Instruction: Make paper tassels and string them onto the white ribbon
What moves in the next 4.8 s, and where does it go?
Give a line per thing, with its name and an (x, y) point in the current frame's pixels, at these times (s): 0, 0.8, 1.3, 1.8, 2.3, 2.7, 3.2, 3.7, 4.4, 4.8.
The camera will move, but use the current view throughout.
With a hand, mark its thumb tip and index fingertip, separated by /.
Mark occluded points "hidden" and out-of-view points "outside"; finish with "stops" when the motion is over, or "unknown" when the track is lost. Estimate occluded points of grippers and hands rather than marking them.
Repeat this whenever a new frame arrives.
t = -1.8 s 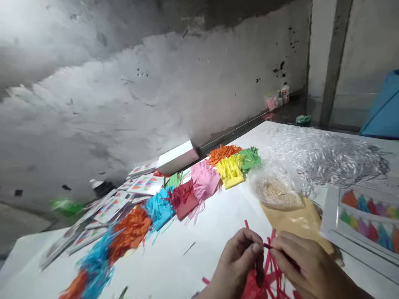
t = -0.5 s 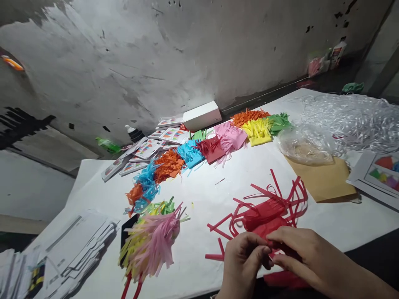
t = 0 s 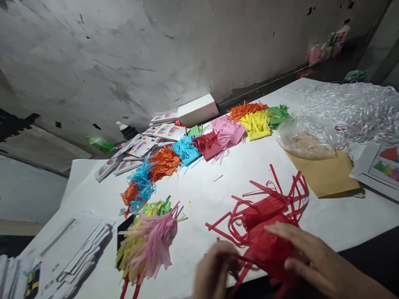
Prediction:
red paper tassel: (267, 249) (171, 199) stops
red fringed tissue sheet: (264, 212) (260, 234) (260, 234) (265, 233) (264, 239) (263, 229) (269, 228) (266, 228) (270, 238) (269, 243)
left hand: (222, 253)/(229, 254) (225, 218)/(227, 210) (264, 253)/(270, 247) (260, 253)/(268, 249) (264, 259)/(268, 254) (246, 224)/(250, 230) (245, 223)/(249, 228) (255, 231)/(259, 231) (249, 231)/(249, 238) (259, 238)/(263, 240)
right hand: (284, 256)/(271, 238) (293, 248)/(278, 246) (283, 245)/(276, 225) (301, 221)/(291, 212) (291, 249)/(275, 243) (270, 212)/(271, 217) (286, 219)/(274, 209) (277, 230)/(264, 225) (278, 221)/(276, 222) (272, 236)/(267, 241)

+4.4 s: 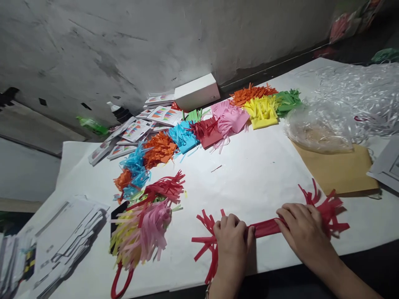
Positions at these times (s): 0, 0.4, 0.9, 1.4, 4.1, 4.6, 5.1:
red fringed tissue sheet: (265, 228) (264, 233) (267, 232) (264, 234) hidden hidden (305, 230)
left hand: (246, 225)/(246, 232) (257, 234)/(261, 237) (247, 233)/(250, 239) (255, 234)/(260, 237) (311, 134)/(312, 137) (329, 122)/(313, 136) (298, 204)/(287, 214)
right hand: (279, 218)/(277, 219) (272, 235)/(266, 238) (284, 221)/(283, 227) (274, 233)/(271, 240) unknown

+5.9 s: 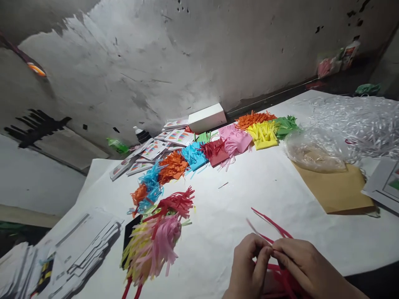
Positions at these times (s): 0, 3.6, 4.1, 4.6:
red fringed tissue sheet: (277, 270) (163, 227) stops
stack of blue fringed tissue sheets: (195, 156) (195, 156) (192, 154) (188, 182)
left hand: (268, 246)/(272, 256) (162, 185)/(161, 183) (192, 162)/(191, 160) (174, 169)/(177, 173)

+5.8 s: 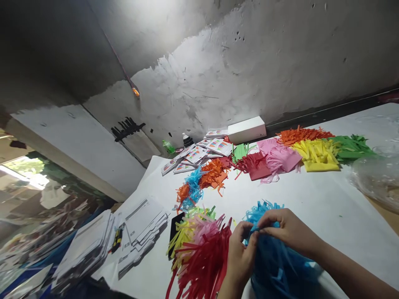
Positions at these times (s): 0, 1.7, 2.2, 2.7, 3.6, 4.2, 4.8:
stack of blue fringed tissue sheets: (274, 249) (233, 166) stops
blue fringed tissue sheet: hidden (314, 219) (328, 248) (368, 266) (336, 285) (332, 278) (328, 275)
left hand: (256, 231)/(259, 230) (315, 208)/(310, 189) (301, 222)/(344, 251) (306, 274)/(297, 254) outside (302, 268)/(305, 278) (300, 264)/(302, 260)
right hand: (262, 228)/(257, 233) (340, 254)/(326, 251) (357, 246)/(336, 230) outside/(384, 282) unknown

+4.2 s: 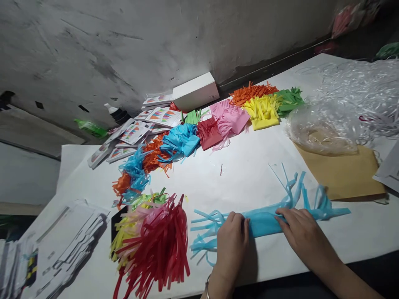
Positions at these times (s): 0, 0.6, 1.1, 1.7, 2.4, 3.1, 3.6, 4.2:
blue fringed tissue sheet: (263, 222) (261, 220) (264, 230) (259, 233) (262, 232) (262, 238) (266, 235) (261, 235)
left hand: (243, 221)/(245, 228) (242, 218)/(244, 214) (246, 239)/(254, 242) (239, 235)/(243, 239) (240, 231)/(243, 236) (251, 238)/(254, 246) (246, 236)/(250, 239) (251, 234)/(257, 238)
right hand: (279, 219)/(275, 215) (280, 232)/(266, 229) (280, 232)/(274, 235) (272, 225)/(271, 228) (277, 224)/(275, 224) (279, 237)/(272, 242) (278, 226)/(275, 227) (273, 233)/(267, 239)

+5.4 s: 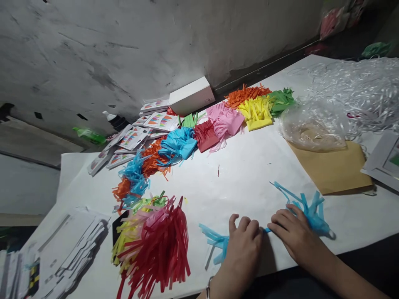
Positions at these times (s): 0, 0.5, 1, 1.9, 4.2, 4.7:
blue fringed tissue sheet: (266, 230) (268, 235) (269, 235) (271, 248) hidden hidden
left hand: (255, 232)/(262, 235) (264, 233)/(272, 239) (263, 238)/(265, 243) (278, 253)/(273, 260) (314, 134)/(319, 137) (322, 132)/(319, 132)
right hand: (278, 225)/(268, 228) (284, 238)/(268, 233) (285, 232)/(274, 234) (292, 253)/(272, 247) unknown

